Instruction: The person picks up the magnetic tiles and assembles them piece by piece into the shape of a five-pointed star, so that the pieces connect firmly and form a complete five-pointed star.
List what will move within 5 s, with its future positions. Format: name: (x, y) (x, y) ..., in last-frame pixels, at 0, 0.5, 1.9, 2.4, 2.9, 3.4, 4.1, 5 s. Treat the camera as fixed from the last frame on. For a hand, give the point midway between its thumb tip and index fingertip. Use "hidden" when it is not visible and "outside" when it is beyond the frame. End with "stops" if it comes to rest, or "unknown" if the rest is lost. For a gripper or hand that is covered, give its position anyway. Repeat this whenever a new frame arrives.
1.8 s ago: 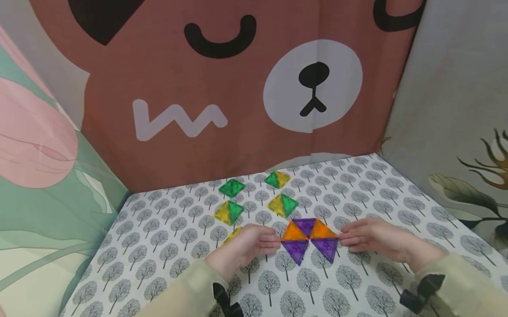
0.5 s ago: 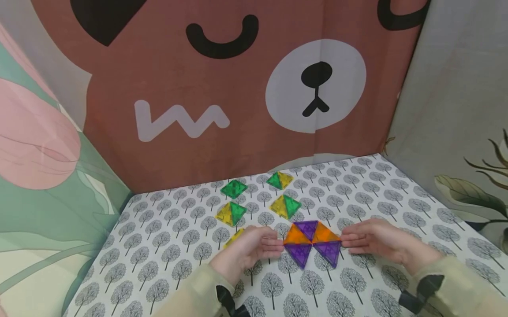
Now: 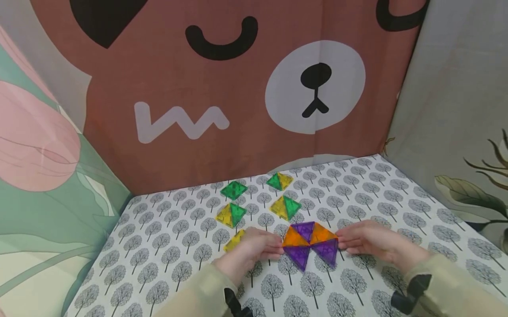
right hand: (340, 236) (336, 241) (336, 243) (335, 245) stops

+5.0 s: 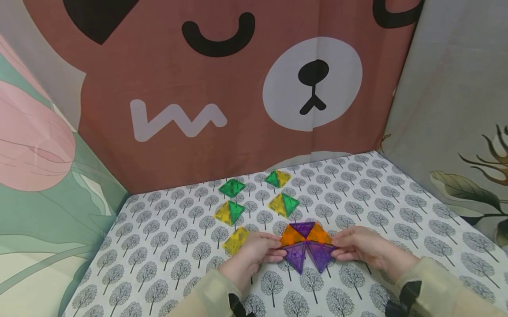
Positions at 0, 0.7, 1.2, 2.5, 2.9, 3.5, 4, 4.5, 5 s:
purple and orange magnetic tile assembly: (306, 244) (306, 244) (306, 245) (308, 247) (308, 248) (299, 254) stops
left hand: (285, 244) (285, 244) (285, 245) (286, 248) (285, 249) (278, 250) (279, 251) (277, 253) (234, 231)
right hand: (333, 244) (332, 244) (331, 245) (331, 247) (332, 248) (335, 247) (334, 247) (332, 248) (307, 221)

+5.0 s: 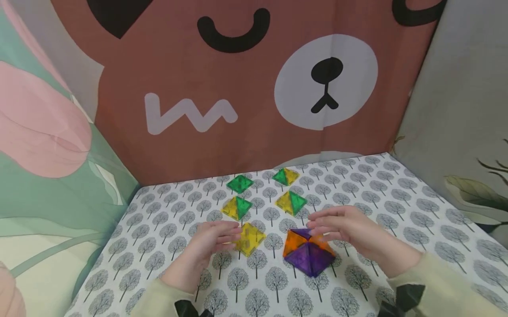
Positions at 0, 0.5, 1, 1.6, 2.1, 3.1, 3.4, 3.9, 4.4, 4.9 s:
yellow magnetic tile pair: (248, 239) (248, 239) (246, 236) (247, 240) (248, 239) (296, 221) (301, 220) (307, 221) stops
left hand: (240, 226) (224, 231) (228, 233) (234, 240) (235, 238) (281, 217) (287, 218) (293, 219) (294, 222) (294, 225)
right hand: (314, 220) (276, 227) (268, 232) (269, 233) (270, 234) (313, 221) (317, 220) stops

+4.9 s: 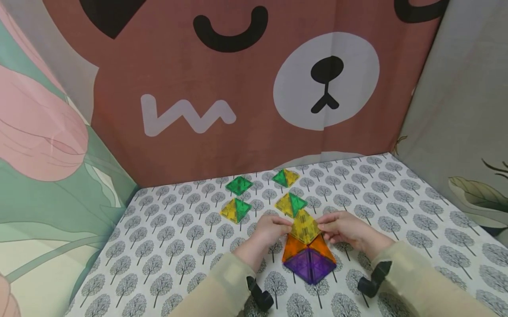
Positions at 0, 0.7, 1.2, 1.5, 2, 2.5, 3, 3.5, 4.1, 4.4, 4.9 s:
purple and orange magnetic tile assembly: (309, 257) (309, 257) (305, 258) (303, 259) (294, 261) (286, 260) stops
yellow magnetic tile pair: (305, 227) (304, 228) (301, 230) (296, 231) (279, 234) (265, 246) stops
yellow and green magnetic tile pair: (291, 203) (291, 203) (291, 203) (291, 203) (291, 203) (291, 203) (291, 203) (291, 203) (288, 207) (286, 211) (285, 216)
left hand: (294, 228) (294, 228) (293, 228) (289, 230) (271, 235) (260, 252) (247, 224) (265, 198) (272, 199) (273, 208) (273, 212)
right hand: (317, 226) (318, 228) (318, 227) (316, 221) (294, 212) (269, 216) (313, 192) (312, 192) (311, 197) (308, 205) (304, 211)

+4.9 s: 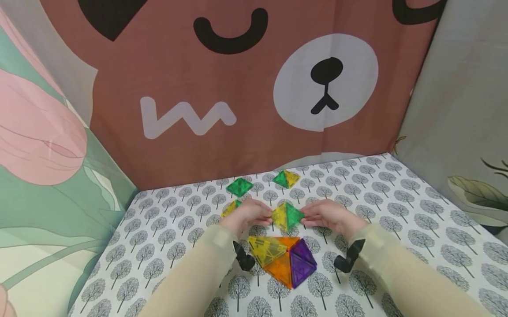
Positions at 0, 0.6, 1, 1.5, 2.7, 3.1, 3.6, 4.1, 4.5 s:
yellow magnetic tile pair: (266, 249) (266, 249) (266, 249) (266, 249) (266, 249) (266, 249) (264, 256) (264, 259) (272, 263)
yellow and green magnetic tile pair: (287, 217) (286, 219) (286, 227) (286, 229) (284, 235) (285, 236) (284, 236) (278, 232) (269, 235)
left hand: (275, 214) (272, 216) (272, 225) (273, 229) (275, 232) (271, 232) (269, 235) (263, 235) (257, 249)
right hand: (305, 212) (303, 216) (303, 224) (303, 228) (297, 235) (312, 241) (323, 260) (326, 249) (323, 225)

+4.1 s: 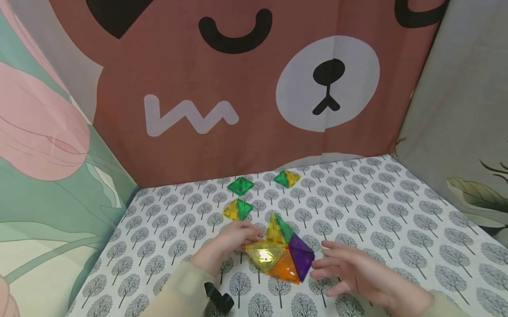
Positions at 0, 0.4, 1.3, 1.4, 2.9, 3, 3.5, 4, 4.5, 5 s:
purple and orange magnetic tile assembly: (293, 261) (294, 249) (295, 245) (295, 245) (298, 249) stops
yellow magnetic tile pair: (265, 256) (273, 261) (280, 263) stops
yellow and green magnetic tile pair: (279, 231) (270, 234) (264, 241) stops
yellow and green magnetic tile pair: (237, 210) (237, 210) (237, 210) (237, 210) (237, 210) (238, 209) (243, 214) (246, 215) (254, 211) (274, 210)
left hand: (264, 233) (258, 247) (261, 258) (260, 259) (218, 205) (219, 206) (231, 213) (234, 213) (241, 211) (261, 208)
right hand: (327, 247) (324, 224) (313, 216) (313, 217) (259, 194) (259, 195) (262, 201) (265, 206) (269, 207) (291, 207)

